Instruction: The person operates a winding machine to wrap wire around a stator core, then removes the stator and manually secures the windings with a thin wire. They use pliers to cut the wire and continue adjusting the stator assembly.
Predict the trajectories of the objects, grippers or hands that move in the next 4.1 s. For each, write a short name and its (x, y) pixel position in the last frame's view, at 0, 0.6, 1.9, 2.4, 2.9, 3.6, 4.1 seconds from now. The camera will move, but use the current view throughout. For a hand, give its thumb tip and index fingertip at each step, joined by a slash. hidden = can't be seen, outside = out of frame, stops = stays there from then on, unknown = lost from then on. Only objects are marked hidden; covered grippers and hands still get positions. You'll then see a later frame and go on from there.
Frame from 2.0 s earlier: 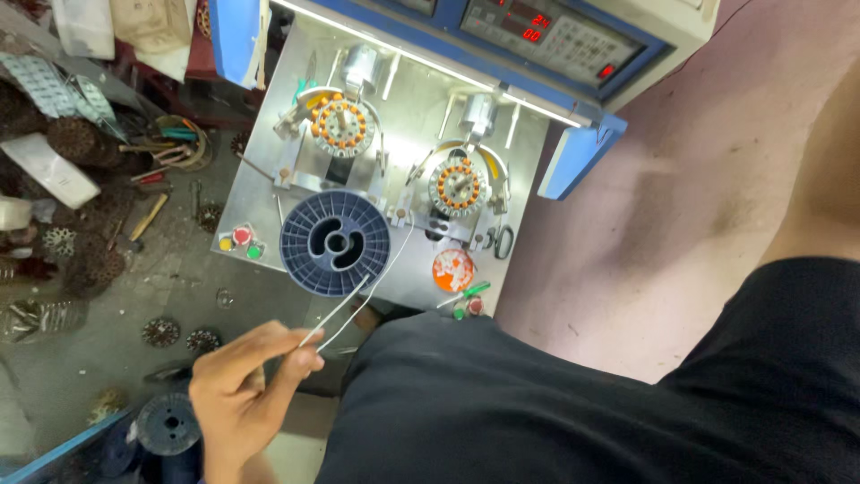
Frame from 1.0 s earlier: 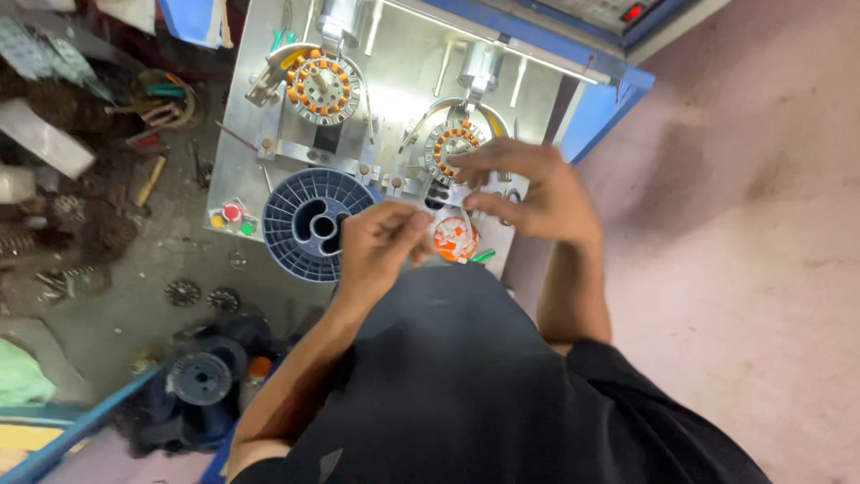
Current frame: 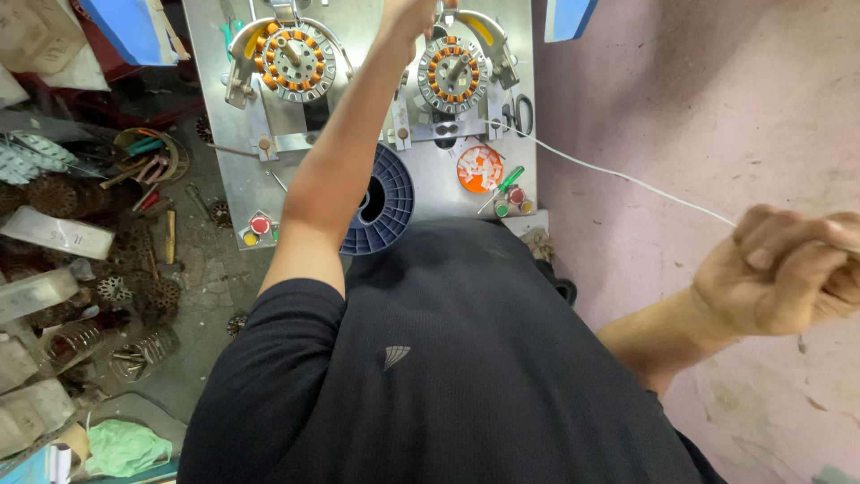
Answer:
thin white wire: (629, 179) (563, 99) (455, 23) (459, 24) (458, 15) (461, 27) (570, 98)
left hand: outside (394, 111)/(367, 66) (447, 5)/outside (453, 20)/outside (454, 16)/outside (459, 15)/(449, 25) (456, 18)/(438, 9)
right hand: (820, 247)/(779, 262) (580, 114)/(584, 110) (465, 34)/(469, 45) (460, 36)/(468, 43) (456, 17)/(470, 11) (459, 24)/(462, 31) (459, 26)/(468, 34)

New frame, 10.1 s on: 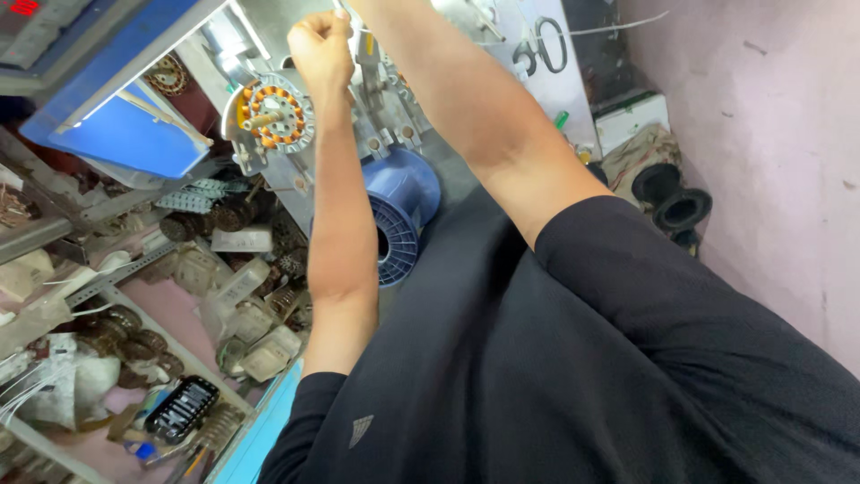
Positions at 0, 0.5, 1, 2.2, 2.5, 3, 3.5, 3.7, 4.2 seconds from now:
thin white wire: (591, 31) (607, 40) (616, 92) (491, 82) (482, 98) (563, 111) (584, 97) (592, 92) (575, 116)
left hand: (341, 9)/(345, 21) outside outside outside outside outside unknown

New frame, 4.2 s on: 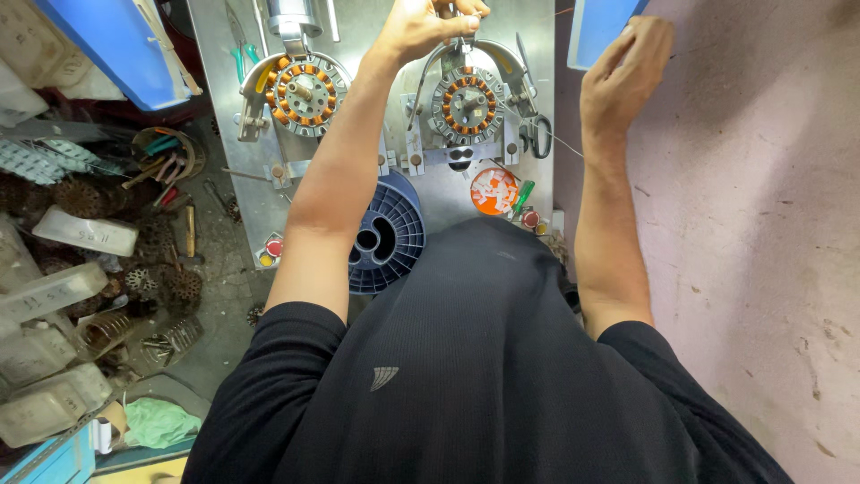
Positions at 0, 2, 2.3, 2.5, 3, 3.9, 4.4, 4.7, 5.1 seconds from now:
thin white wire: (558, 140) (554, 143) (552, 141) (527, 135) (520, 138) (532, 128) (555, 135) (534, 129) (535, 130)
left hand: (475, 20)/(475, 15) (495, 24)/(489, 25) (496, 26)/(485, 29) (492, 16)/(482, 31) (491, 22)/(493, 27) (494, 7)/(478, 18) (503, 15)/(492, 11) (502, 14)/(492, 21) (488, 8)/(487, 18)
right hand: (632, 25)/(619, 35) (512, 21)/(509, 24) unknown

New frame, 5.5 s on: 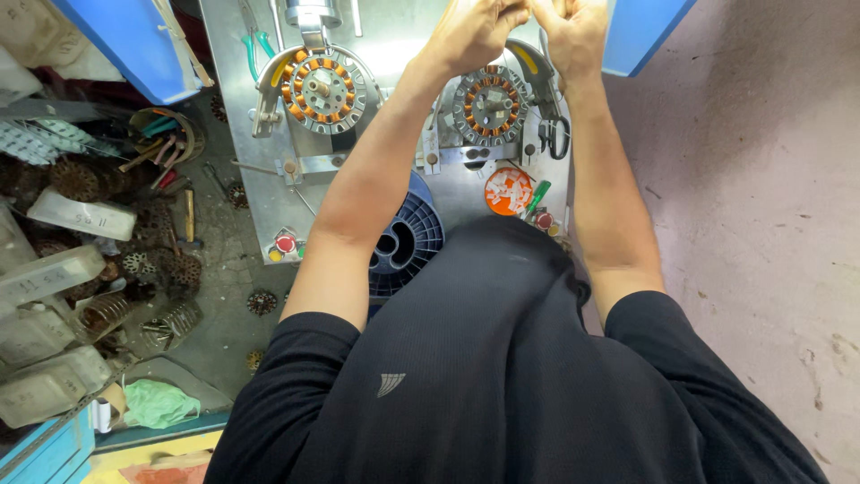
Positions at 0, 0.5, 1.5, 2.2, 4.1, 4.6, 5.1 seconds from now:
thin white wire: (551, 132) (562, 130) (561, 242) (566, 255) hidden hidden hidden
left hand: (523, 12)/(522, 9) outside/(499, 7) (521, 166)/(503, 165) (503, 204)/(512, 212) (419, 125)/(418, 110) (558, 107)/(566, 103) (577, 139)/(575, 133)
right hand: outside/(550, 20) (534, 22)/(538, 23) (527, 163)/(515, 158) (533, 183)/(520, 177) (566, 126)/(559, 121) (579, 99)/(592, 84) unknown

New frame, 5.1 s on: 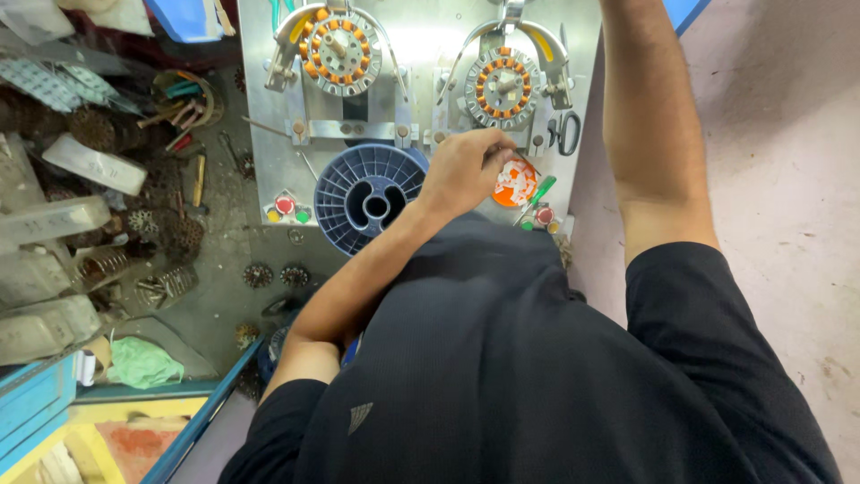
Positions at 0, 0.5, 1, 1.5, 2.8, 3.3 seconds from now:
left hand: (508, 150)/(510, 144) (505, 149)/(504, 149) (502, 153)/(502, 154) (505, 154)/(505, 153) (498, 161)/(496, 162) (485, 139)/(485, 137)

